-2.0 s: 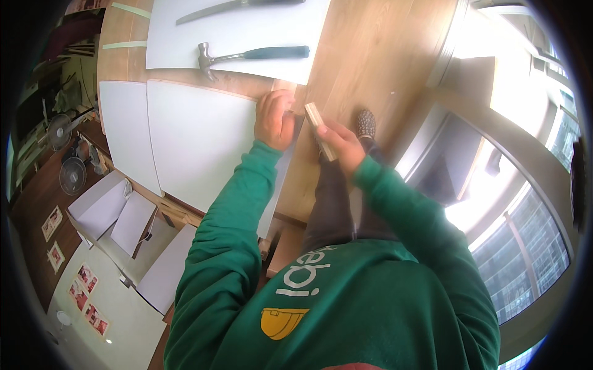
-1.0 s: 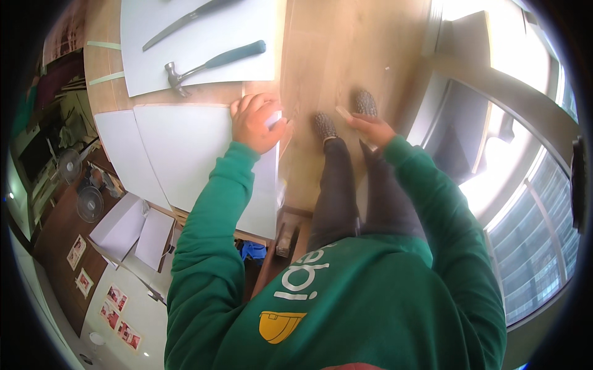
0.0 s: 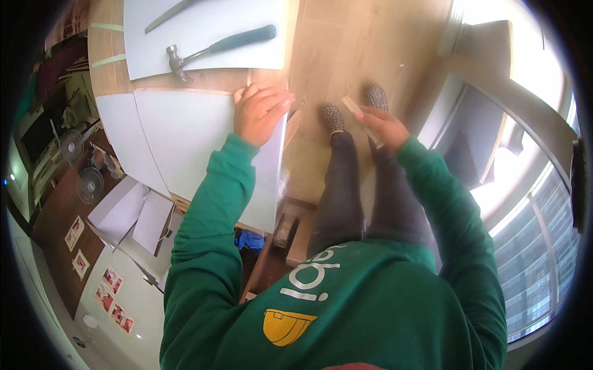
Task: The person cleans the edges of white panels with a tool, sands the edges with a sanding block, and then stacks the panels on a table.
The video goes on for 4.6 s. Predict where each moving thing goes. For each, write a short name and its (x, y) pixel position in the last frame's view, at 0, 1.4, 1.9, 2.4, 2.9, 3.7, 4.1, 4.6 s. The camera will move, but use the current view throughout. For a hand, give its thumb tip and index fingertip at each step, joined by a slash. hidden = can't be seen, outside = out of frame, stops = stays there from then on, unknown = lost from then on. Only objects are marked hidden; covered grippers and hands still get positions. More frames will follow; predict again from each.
sanding block: (362, 121) (442, 144) (447, 115) (466, 84) outside outside outside outside
left hand: (285, 103)/(289, 102) (299, 132)/(284, 106) (291, 194)/(284, 179) (286, 234)/(279, 219) (298, 230)/(300, 228) (318, 234)/(321, 231) (290, 222)/(286, 218) (167, 134)/(191, 114)
right hand: (358, 114)/(359, 111) (434, 137)/(436, 132) (447, 120)/(448, 106) (468, 97)/(462, 87) outside unknown

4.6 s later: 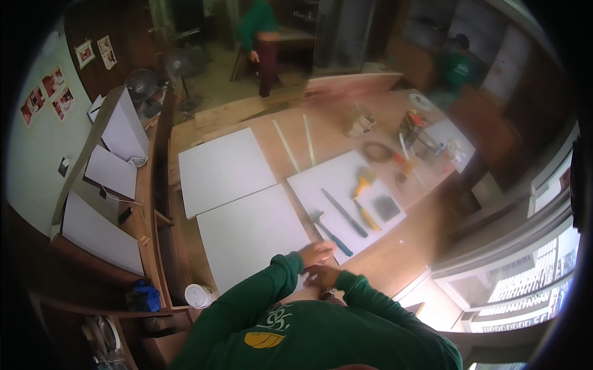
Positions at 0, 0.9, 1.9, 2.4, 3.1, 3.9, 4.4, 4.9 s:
large white panel: (252, 236) (252, 236) (256, 244) (261, 242) (262, 250) stops
left hand: (326, 241)/(331, 247) (255, 278)/(256, 281) (236, 314)/(236, 318) (245, 315)/(247, 320) (243, 321)/(245, 322) (245, 320)/(249, 322) (240, 318)/(235, 316) (240, 316)/(237, 317)
right hand: (313, 277)/(308, 272) (321, 280)/(320, 277) (334, 274)/(328, 272) (284, 302)/(290, 301) (289, 330)/(293, 326) (291, 328)/(295, 330) (288, 327)/(294, 325) (293, 332)/(296, 329)

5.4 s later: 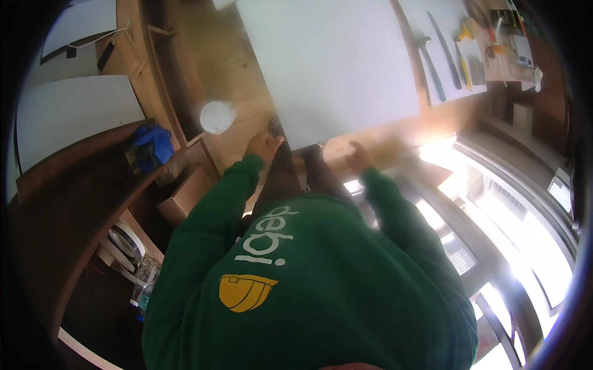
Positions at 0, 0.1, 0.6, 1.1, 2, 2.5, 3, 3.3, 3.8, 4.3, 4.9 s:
large white panel: (329, 55) (329, 55) (329, 55) (329, 55) (318, 48) (358, 49) (375, 50) (388, 46) (377, 34) (429, 86) (388, 37)
left hand: (279, 142)/(275, 144) (285, 144)/(282, 137) (308, 149)/(327, 135) (319, 143)/(328, 115) (257, 110)/(250, 118) (255, 90)/(265, 94) (278, 83)/(289, 86) (311, 87)/(325, 101) (261, 21)/(291, 25) (186, 32)/(217, 45) (241, 11)/(254, 19)
right hand: (342, 156)/(347, 145) (333, 156)/(346, 133) (340, 172)/(353, 154) (364, 160)/(365, 155) (404, 97)/(392, 94) (402, 104)/(372, 94) (365, 102)/(340, 90) (384, 105)/(371, 88) (410, 104)/(409, 81) (491, 203)/(479, 152) (500, 147)/(479, 105)

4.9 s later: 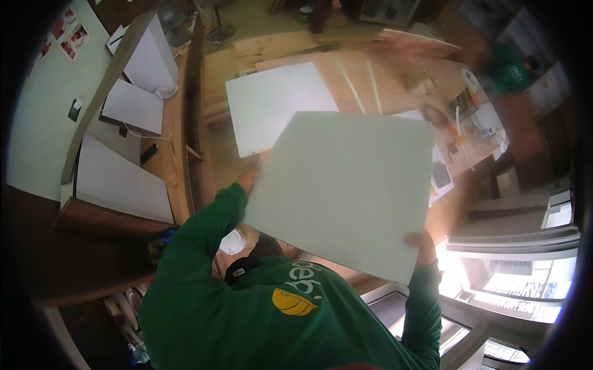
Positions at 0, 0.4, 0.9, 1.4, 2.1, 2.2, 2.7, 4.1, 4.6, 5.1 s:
large white panel: (343, 187) (302, 126) (275, 114) (274, 114) (278, 113) (277, 113) (280, 107) (316, 151) stops
left hand: (259, 167)/(267, 173) (235, 150)/(240, 154) (232, 138)/(234, 148) (237, 134)/(234, 142) (241, 136)/(237, 143) (242, 137)/(235, 144) (239, 137)/(231, 142) (366, 240)/(366, 235) (317, 286)/(325, 276) outside
right hand: (412, 234)/(399, 214) (363, 137)/(372, 142) (335, 115)/(343, 117) (336, 119)/(343, 123) (333, 115)/(342, 117) (332, 116)/(342, 118) (326, 119)/(341, 117) (448, 297)/(450, 261) (342, 310)/(341, 313) (349, 304)/(348, 303)

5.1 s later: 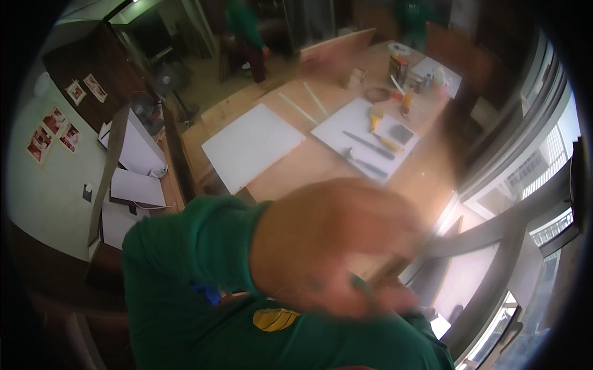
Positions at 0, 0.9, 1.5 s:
left hand: (394, 294)/(397, 258) (264, 218)/(266, 227) (260, 278)/(261, 276)

